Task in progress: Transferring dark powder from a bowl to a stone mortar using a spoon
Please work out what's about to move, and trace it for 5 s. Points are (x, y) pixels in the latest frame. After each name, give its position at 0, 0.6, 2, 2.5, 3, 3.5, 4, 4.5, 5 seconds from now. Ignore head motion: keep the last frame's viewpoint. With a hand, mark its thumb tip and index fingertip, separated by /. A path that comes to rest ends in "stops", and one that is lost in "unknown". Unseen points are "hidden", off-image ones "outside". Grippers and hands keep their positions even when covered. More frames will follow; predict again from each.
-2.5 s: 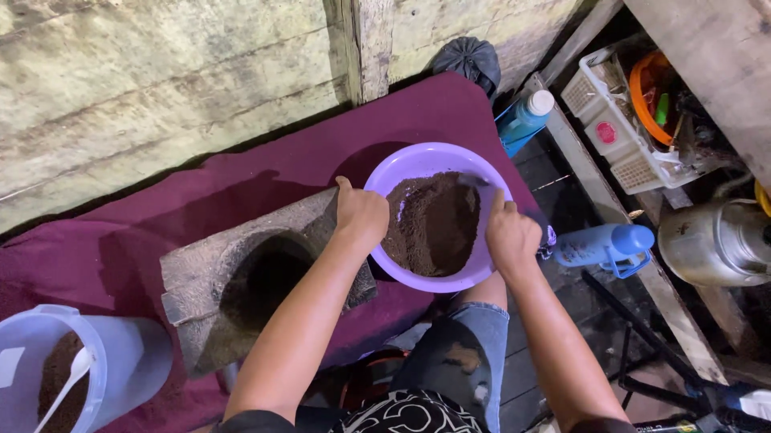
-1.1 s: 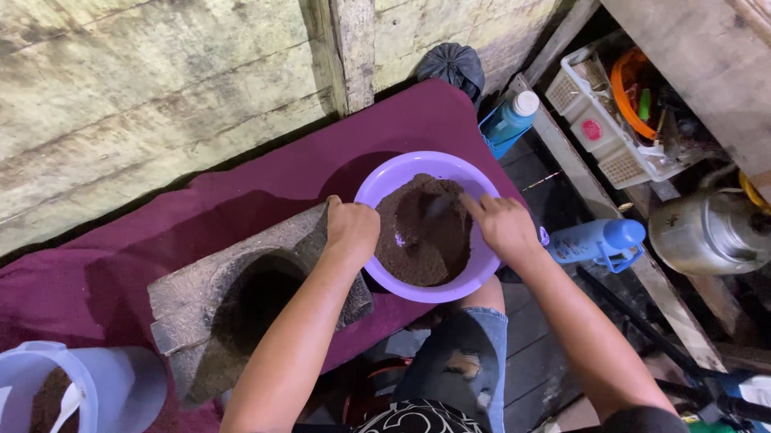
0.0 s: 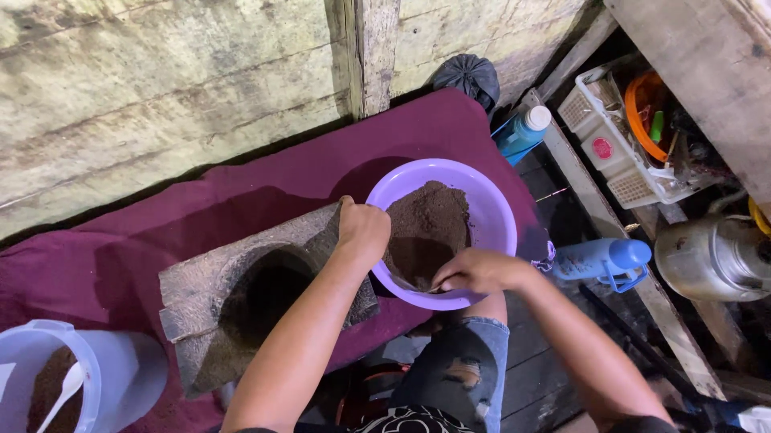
metal spoon: (434, 289) (412, 230) (454, 206) (456, 266) (486, 214) (461, 216) (424, 232) (282, 324) (292, 314)
left hand: (371, 227)/(373, 233) (368, 228)/(369, 236) (370, 228)/(372, 237) (370, 228)/(372, 237) (371, 227)/(371, 236) (379, 231)/(377, 229) (277, 334)/(281, 335) (207, 353)/(209, 324) (203, 357)/(210, 324)
right hand: (434, 288)/(425, 289) (423, 235)/(425, 238) (463, 224)/(464, 210) (486, 275)/(462, 263) (498, 221)/(496, 218) (491, 241)/(475, 217) (457, 239)/(438, 243) (283, 317)/(288, 322) (296, 307)/(305, 310)

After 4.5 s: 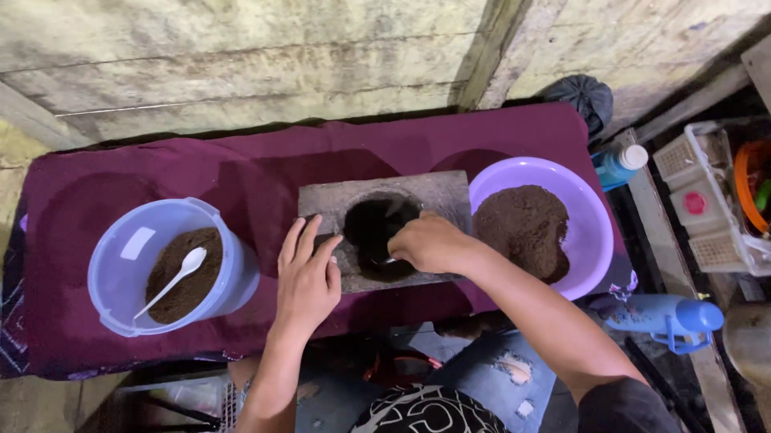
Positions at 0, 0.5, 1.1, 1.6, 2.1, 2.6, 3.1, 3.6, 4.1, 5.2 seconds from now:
metal spoon: (390, 260) (394, 257) (390, 216) (374, 226) (396, 240) (400, 261) (404, 246) (435, 215) (571, 206) (543, 262)
left hand: (331, 261)/(339, 238) (325, 265)/(337, 239) (320, 271)/(333, 234) (320, 272)/(335, 238) (323, 270)/(339, 240) (325, 270)/(339, 241) (327, 248)/(340, 227) (365, 205)/(402, 197) (492, 175)/(517, 184) (481, 211)/(470, 214)
right hand: (394, 254)/(394, 260) (400, 252)/(406, 257) (398, 219)/(393, 208) (393, 217)/(388, 217) (425, 245)/(429, 256) (420, 254)/(415, 259) (425, 233)/(413, 237) (466, 204)/(448, 206) (602, 206)/(577, 200) (547, 263)/(546, 263)

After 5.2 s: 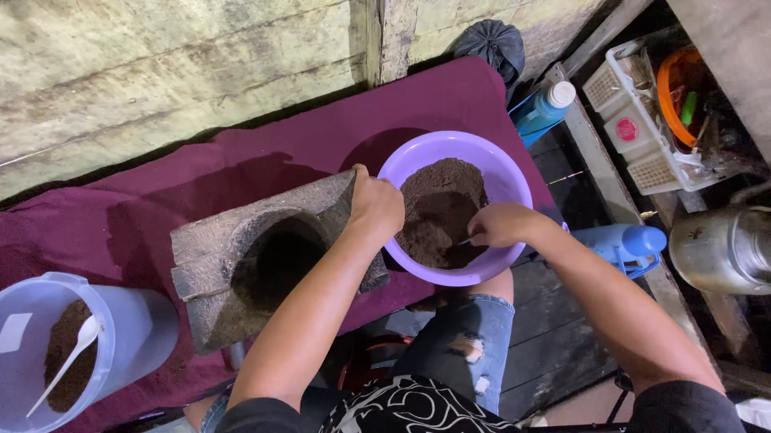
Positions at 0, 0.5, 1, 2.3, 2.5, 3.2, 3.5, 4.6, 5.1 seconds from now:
metal spoon: (467, 241) (451, 236) (455, 183) (469, 229) (447, 238) (471, 201) (491, 173) (486, 174) (457, 215)
right hand: (470, 242)/(472, 240) (462, 238)/(456, 238) (470, 204)/(469, 211) (479, 251)/(475, 253) (466, 253)/(459, 258) (489, 214)/(488, 213) (503, 191)/(506, 181) (497, 192)/(493, 177) (482, 224)/(468, 217)

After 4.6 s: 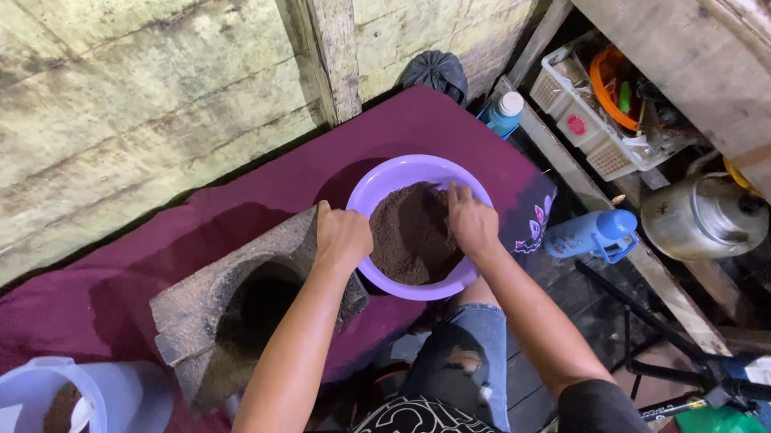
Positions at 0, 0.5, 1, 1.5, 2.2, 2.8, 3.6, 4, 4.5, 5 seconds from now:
metal spoon: (446, 188) (427, 231) (428, 193) (441, 214) (257, 331) (247, 314) (249, 296) (252, 282) (287, 286) (285, 323)
left hand: (358, 227)/(356, 234) (361, 226)/(354, 234) (357, 226)/(353, 231) (323, 294)/(324, 296) (185, 378)/(181, 338) (187, 383)/(192, 341) (191, 380)/(192, 341) stops
right hand: (459, 203)/(452, 190) (451, 235)/(438, 231) (454, 209)/(442, 194) (459, 228)/(445, 221) (259, 326)/(257, 333) (254, 312)/(247, 311) (273, 288)/(258, 282) (286, 279)/(256, 272) (308, 281)/(320, 286) (295, 311)/(308, 313)

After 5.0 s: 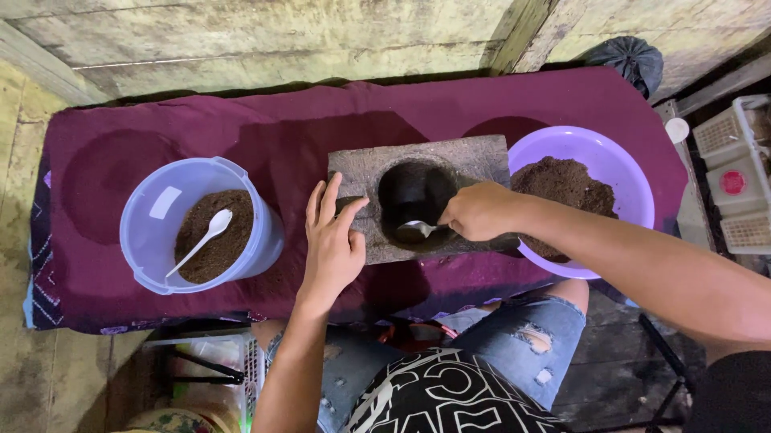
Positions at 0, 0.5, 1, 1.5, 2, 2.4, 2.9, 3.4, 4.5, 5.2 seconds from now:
metal spoon: (429, 227) (435, 227) (558, 182) (621, 195) (641, 183) (574, 166) (411, 190) (394, 212) (406, 188) (427, 197)
left hand: (348, 233)/(365, 201) (359, 218)/(374, 196) (460, 162)/(492, 159) (585, 177)/(572, 153) (558, 198)/(541, 198) (455, 216)/(452, 220) (364, 213)/(374, 212) (362, 219)/(375, 213) (338, 226)/(362, 200) (340, 225)/(363, 203)
right hand: (448, 221)/(449, 229) (459, 210)/(444, 219) (601, 171)/(570, 180) (655, 228)/(635, 203) (657, 209)/(647, 190) (606, 186)/(588, 176) (436, 193)/(418, 190) (421, 207)/(405, 209) (433, 186)/(417, 183) (444, 198)/(448, 209)

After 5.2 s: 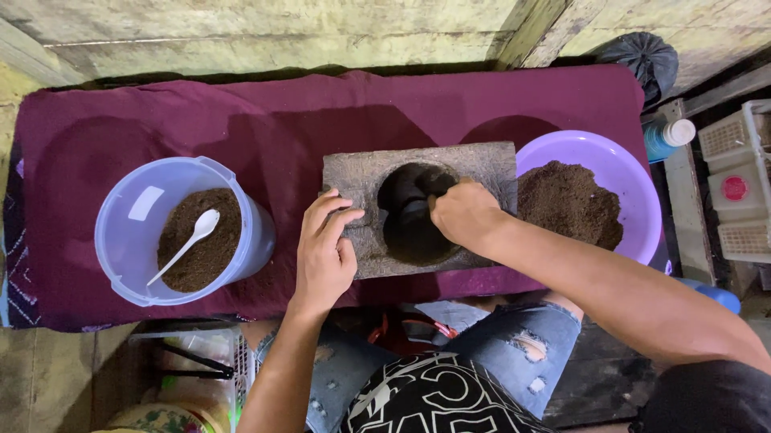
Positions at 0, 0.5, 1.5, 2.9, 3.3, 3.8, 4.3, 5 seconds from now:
metal spoon: (428, 202) (435, 226) (447, 212) (437, 243) (508, 231) (624, 205) (607, 243) (602, 198)
left hand: (336, 237)/(361, 214) (336, 238)/(362, 214) (336, 238)/(364, 214) (341, 236)/(365, 215) (428, 222)/(449, 212) (553, 229)/(547, 218) (523, 228)/(507, 227) (543, 222)/(526, 224)
right hand: (446, 204)/(449, 216) (463, 225)/(468, 237) (471, 190)/(461, 201) (460, 230)/(448, 238) (547, 218)/(521, 223) (651, 240)/(637, 217) (606, 255)/(608, 249) (607, 208)/(609, 202)

